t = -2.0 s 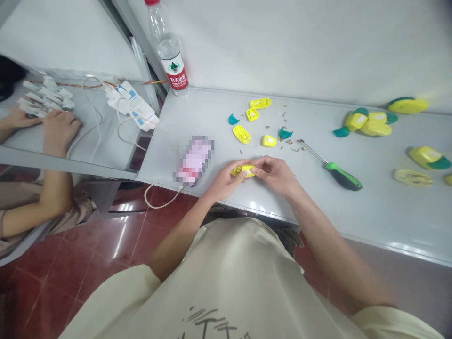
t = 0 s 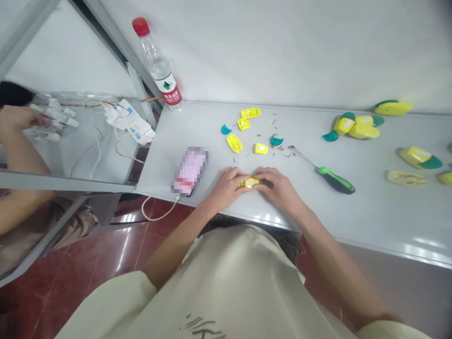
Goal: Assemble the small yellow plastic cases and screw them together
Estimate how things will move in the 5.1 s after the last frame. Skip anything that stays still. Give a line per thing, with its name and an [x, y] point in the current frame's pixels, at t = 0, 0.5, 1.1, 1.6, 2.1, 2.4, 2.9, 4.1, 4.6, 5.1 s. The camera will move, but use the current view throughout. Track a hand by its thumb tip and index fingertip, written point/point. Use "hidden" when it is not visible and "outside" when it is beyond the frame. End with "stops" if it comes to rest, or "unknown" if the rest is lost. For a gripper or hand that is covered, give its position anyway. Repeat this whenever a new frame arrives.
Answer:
left hand: [250, 189]/[252, 179] [250, 190]/[252, 178] [253, 193]/[253, 179] [246, 190]/[247, 175] [253, 193]/[253, 178] [244, 177]/[250, 166] [233, 157]/[237, 148] [271, 123]/[271, 129] [283, 182]/[281, 175] [260, 187]/[263, 172]
right hand: [253, 185]/[251, 181] [254, 186]/[249, 180] [258, 191]/[251, 181] [261, 192]/[258, 180] [300, 173]/[299, 167] [303, 181]/[303, 176] [312, 183]/[312, 180] [318, 180]/[317, 179] [287, 187]/[281, 184] [289, 192]/[287, 189]

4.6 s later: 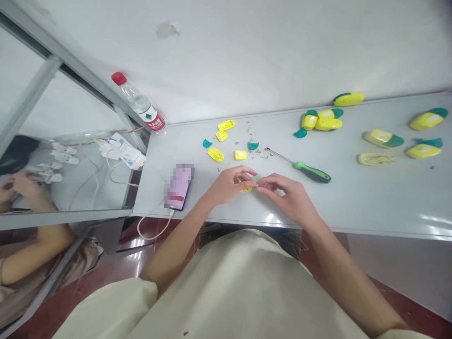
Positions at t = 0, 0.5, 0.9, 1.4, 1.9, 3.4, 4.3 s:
yellow plastic case with white label: [246, 189] [241, 186] [240, 186] [240, 187] [243, 190] [231, 189] [237, 190]
left hand: [257, 184]/[257, 177] [242, 191]/[244, 176] [242, 193]/[241, 179] [242, 196]/[238, 180] [239, 193]/[237, 181] [228, 181]/[229, 180] [232, 185]/[234, 179]
right hand: [260, 188]/[257, 186] [261, 192]/[261, 189] [264, 193]/[264, 190] [252, 182]/[253, 179] [238, 183]/[238, 183] [233, 187]/[235, 187] [231, 184]/[232, 181]

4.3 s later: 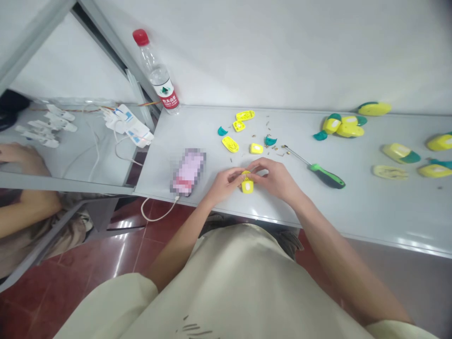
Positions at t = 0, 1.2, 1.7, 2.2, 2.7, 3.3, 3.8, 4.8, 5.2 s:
yellow plastic case with white label: [247, 183] [239, 178] stops
green and black screwdriver: [316, 169] [316, 169] [316, 169] [316, 169] [316, 169] [316, 169] [316, 169] [316, 169] [324, 164]
left hand: [247, 176]/[247, 171] [237, 171]/[238, 167] stops
right hand: [247, 175]/[247, 172] [275, 156]/[272, 153] [271, 154]/[268, 156] [240, 170]/[241, 171] [239, 170]/[240, 172] [238, 172]/[243, 171] [240, 172]/[242, 172] [283, 160]/[288, 150] [314, 166]/[318, 163]

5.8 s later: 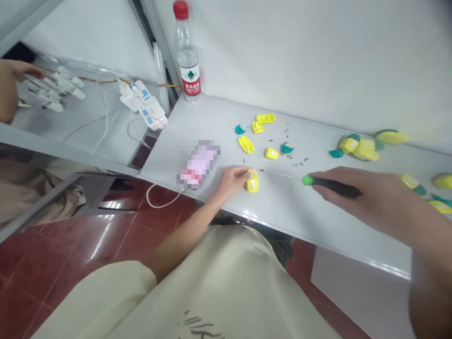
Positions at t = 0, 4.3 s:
green and black screwdriver: [311, 180] [283, 169]
right hand: [318, 187]/[311, 181] [300, 175]/[291, 154]

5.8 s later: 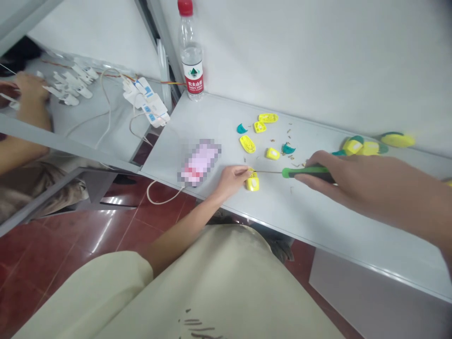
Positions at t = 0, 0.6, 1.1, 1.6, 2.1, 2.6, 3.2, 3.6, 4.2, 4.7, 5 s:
yellow plastic case with white label: [252, 181] [248, 177] [247, 176] [247, 176] [247, 176] [245, 175] [247, 176] [245, 175] [248, 176] stops
green and black screwdriver: [290, 172] [290, 177] [285, 186] [288, 187] [286, 188] [285, 189] [286, 194] [283, 200] [287, 203] [342, 176] [329, 172]
left hand: [252, 172]/[253, 170] [248, 169]/[249, 165] [246, 169]/[247, 165] [244, 170]/[246, 165] [244, 171]/[246, 166] [242, 170]/[244, 162] [244, 173]/[247, 165] [243, 174]/[246, 164] [245, 174]/[248, 165] [247, 171]/[249, 165] [246, 171]/[249, 165]
right hand: [299, 179]/[310, 171] [309, 187]/[307, 199] [298, 194]/[299, 206] [283, 191]/[297, 198] unknown

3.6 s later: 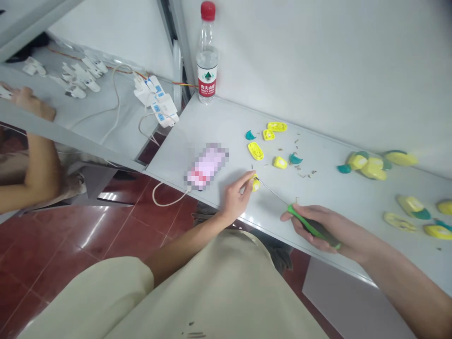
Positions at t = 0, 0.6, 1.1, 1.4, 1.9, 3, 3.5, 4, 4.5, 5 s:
green and black screwdriver: [295, 213] [298, 215] [350, 191] [336, 186] hidden [336, 189] stops
left hand: [253, 182]/[256, 172] [255, 182]/[257, 173] [257, 180]/[258, 173] [256, 179]/[258, 173] [255, 178]/[256, 172] [253, 178]/[254, 170] [253, 179]/[254, 170] [258, 184]/[256, 171] [261, 191]/[261, 169] [261, 192]/[263, 168]
right hand: [290, 204]/[289, 222] [294, 205]/[287, 222] [344, 191]/[344, 203] [332, 184]/[335, 181] [298, 168]/[297, 165] [260, 177]/[258, 176] [258, 178]/[255, 178] stops

